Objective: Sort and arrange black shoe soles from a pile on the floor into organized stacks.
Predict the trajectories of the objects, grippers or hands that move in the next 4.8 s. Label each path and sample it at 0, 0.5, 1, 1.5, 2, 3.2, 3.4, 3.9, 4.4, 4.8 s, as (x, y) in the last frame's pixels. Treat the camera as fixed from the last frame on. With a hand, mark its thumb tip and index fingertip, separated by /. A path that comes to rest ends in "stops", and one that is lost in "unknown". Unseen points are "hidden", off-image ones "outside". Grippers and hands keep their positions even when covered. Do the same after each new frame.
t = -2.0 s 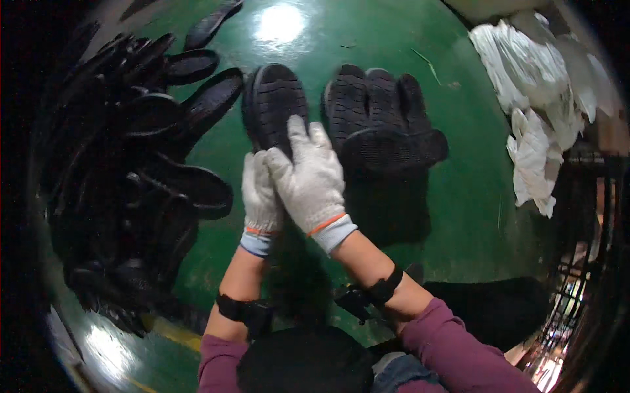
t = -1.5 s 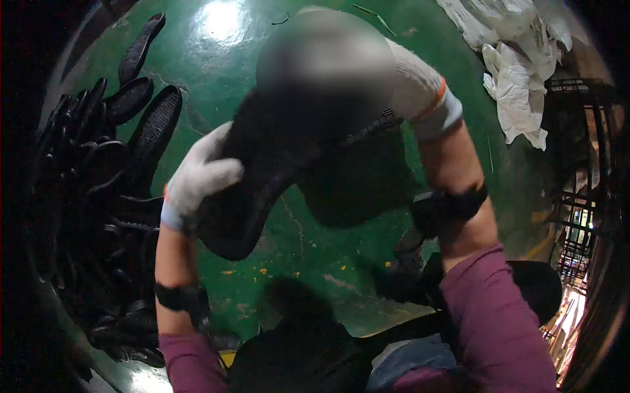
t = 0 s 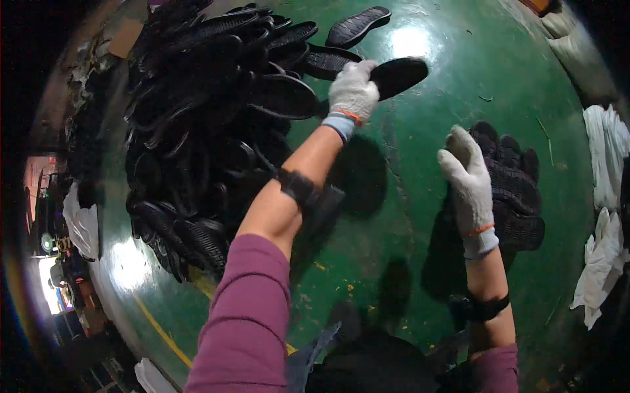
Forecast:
black shoe sole: (382, 83) (442, 157) (443, 178) (409, 207) (479, 231) (399, 201) (382, 192) (599, 244) (546, 158) (543, 164)
black shoe sole: hidden (262, 212) (262, 212) (262, 212) (276, 214) (370, 184) (333, 181) (455, 184) (512, 152) (534, 169)
left hand: (368, 81)/(367, 66) (218, 181)/(202, 170) (194, 260)/(187, 258) (248, 251)/(246, 244) (263, 217)/(249, 199) (378, 202)/(388, 192) (328, 190)/(343, 167) (435, 110)/(455, 95) (491, 121)/(489, 101) (498, 137)/(489, 121)
right hand: (442, 150)/(453, 128) (458, 174)/(453, 158) (510, 198)/(453, 152) (489, 207)/(432, 166) (519, 211)/(446, 183) (383, 228)/(407, 188) (407, 218)/(425, 190) (530, 217)/(513, 187) (546, 153)/(550, 139) (541, 156)/(541, 141)

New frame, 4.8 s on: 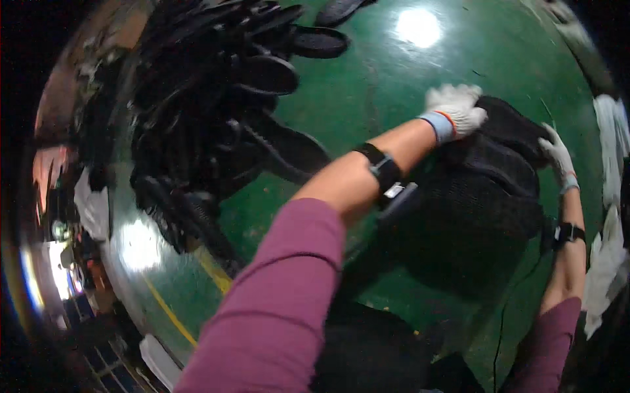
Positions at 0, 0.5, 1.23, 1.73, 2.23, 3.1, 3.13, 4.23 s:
black shoe sole: (507, 126) (391, 125) stops
black shoe sole: (283, 147) (255, 155) (361, 148) (368, 135) (358, 149) (385, 157) (380, 159) (327, 170)
black shoe sole: (159, 233) (159, 233) (159, 233) (147, 237) (329, 108) stops
black shoe sole: hidden hidden (160, 192) (160, 192) (160, 192) (265, 197) (277, 209) (328, 184)
left hand: (452, 99)/(444, 84) (254, 127)/(260, 113) (261, 165)/(252, 151) (189, 247)/(159, 241) (143, 163)/(131, 162) (254, 210)/(260, 206) (277, 221)/(283, 217) (309, 204)/(322, 169)
right hand: (511, 123)/(511, 108) (467, 90)/(468, 65) (353, 175)/(356, 158) (420, 163)/(356, 133) (407, 157)/(339, 137) (403, 150)/(374, 144) (406, 152)/(380, 141) (383, 162)/(454, 122)

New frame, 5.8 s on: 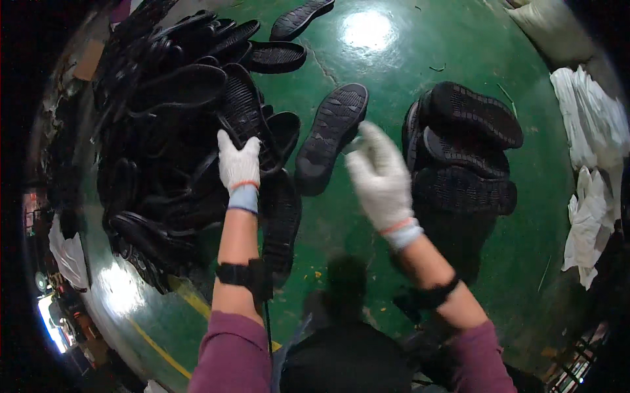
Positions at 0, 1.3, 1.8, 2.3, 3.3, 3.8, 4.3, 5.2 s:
black shoe sole: (475, 113) (475, 113) (475, 113) (475, 113) (475, 113) (475, 111) (463, 107) (475, 108)
black shoe sole: (331, 138) (292, 173) (355, 134) (496, 160) (490, 155) (489, 157) (474, 155) (474, 155)
black shoe sole: (246, 116) (302, 176) (329, 136) (460, 168) (466, 165) (456, 164) hidden hidden
black shoe sole: (281, 224) (281, 224) (281, 224) (281, 224) (281, 224) (281, 224) (281, 224) (326, 209)
left hand: (246, 141)/(215, 135) (288, 178)/(316, 166) (314, 149)/(330, 136) (423, 120)/(427, 125) (444, 141)/(420, 125) (438, 103)/(446, 95) (422, 96)/(436, 89) (310, 234)/(304, 218)
right hand: (357, 154)/(375, 122) (335, 240)/(327, 187) (363, 205)/(382, 164) (503, 179)/(506, 158) (509, 157)/(509, 145) (503, 144)/(497, 148) (499, 141)/(504, 141) (330, 226)/(347, 203)

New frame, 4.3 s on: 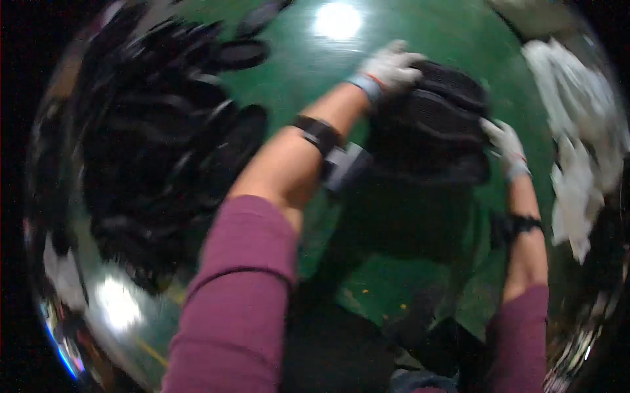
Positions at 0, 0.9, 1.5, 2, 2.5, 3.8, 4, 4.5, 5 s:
black shoe sole: (244, 138) (316, 194) (358, 148) (349, 136) (442, 174) (481, 174) stops
black shoe sole: (236, 146) (236, 146) (279, 155) (312, 147) (446, 189) hidden hidden hidden hidden
black shoe sole: hidden (189, 212) (189, 212) (189, 212) (189, 212) (223, 200) (252, 202) (318, 177) (366, 159)
black shoe sole: (228, 142) (228, 142) (228, 142) (228, 142) (228, 142) (228, 142) (228, 142) (222, 138) (289, 145)
left hand: (406, 76)/(419, 68) (308, 216)/(301, 202) (277, 157)/(279, 146) (317, 164)/(339, 160) (331, 151)/(351, 112) (197, 209)/(194, 197) (233, 215)/(227, 208) (212, 159)/(204, 144) (270, 179)/(279, 166)
right hand: (491, 116)/(499, 117) (325, 206)/(342, 185) (396, 137)/(349, 126) (325, 168)/(362, 134) (440, 188)/(441, 175) (369, 240)/(370, 241) (317, 228)/(322, 223) (337, 188)/(333, 173) (446, 156)/(357, 139)

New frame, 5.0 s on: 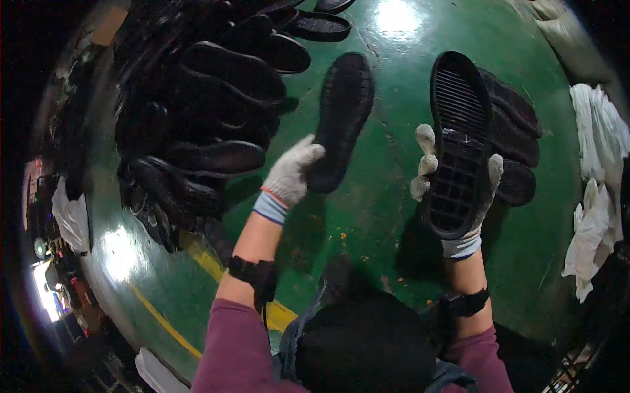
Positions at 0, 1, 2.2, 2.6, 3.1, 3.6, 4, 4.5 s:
black shoe sole: (459, 144) (470, 125) (552, 154) (553, 149) (531, 146) (538, 148) stops
black shoe sole: (341, 120) (350, 116) (536, 151) (535, 145) (520, 151) hidden hidden hidden
black shoe sole: (233, 74) (233, 74) (233, 74) (233, 74) (233, 74) (232, 82) (356, 82) (387, 85)
black shoe sole: hidden hidden hidden hidden (246, 37) (246, 37) (246, 37) (268, 45)
left hand: (318, 149)/(324, 139) (337, 115)/(359, 107) (477, 185)/(500, 173) (468, 181)/(491, 181) (421, 90)/(426, 76) (231, 58)/(233, 57) (319, 105)/(312, 84) (239, 75)/(234, 58)
right hand: (503, 158)/(434, 126) (459, 138)/(461, 113) (560, 157)/(562, 138) (564, 148)/(562, 131) (538, 151)/(547, 131) (443, 143)/(433, 108) (350, 118)/(360, 107) (391, 136)/(398, 117)

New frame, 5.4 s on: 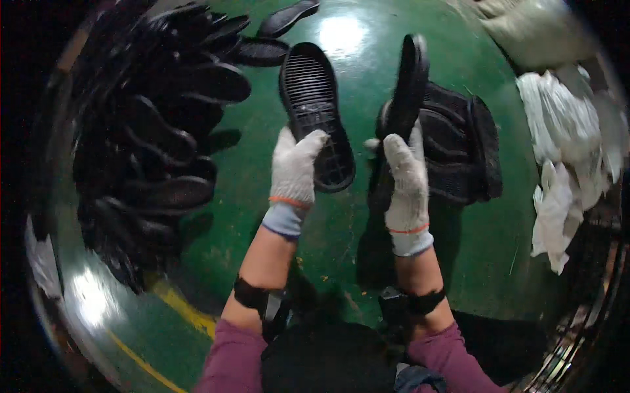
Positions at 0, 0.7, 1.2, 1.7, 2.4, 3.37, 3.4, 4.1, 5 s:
black shoe sole: (402, 113) (407, 72) (449, 166) (443, 139) (458, 139) stops
black shoe sole: (316, 116) (387, 77) (434, 170) (438, 147) hidden hidden hidden hidden hidden
black shoe sole: (159, 130) (159, 130) (159, 130) (159, 130) (154, 130) (284, 172) (284, 172) (282, 161) (312, 150)
black shoe sole: (167, 195) (167, 195) (167, 195) (167, 195) (167, 195) (170, 199) (171, 199) (314, 166) (331, 146)
left hand: (320, 132)/(316, 120) (354, 125)/(345, 95) (431, 125)/(431, 104) (430, 137)/(433, 124) (161, 138)/(140, 147) (167, 189)/(174, 177) (163, 193)/(170, 180) (275, 178)/(252, 159) (296, 165)/(311, 159)
right hand: (389, 138)/(397, 111) (429, 144)/(409, 118) (455, 157)/(452, 132) (475, 150)/(479, 142) (410, 129)/(412, 97) (325, 160)/(329, 153) (328, 159)/(333, 151) (322, 177)/(317, 159) (311, 169)/(338, 137)

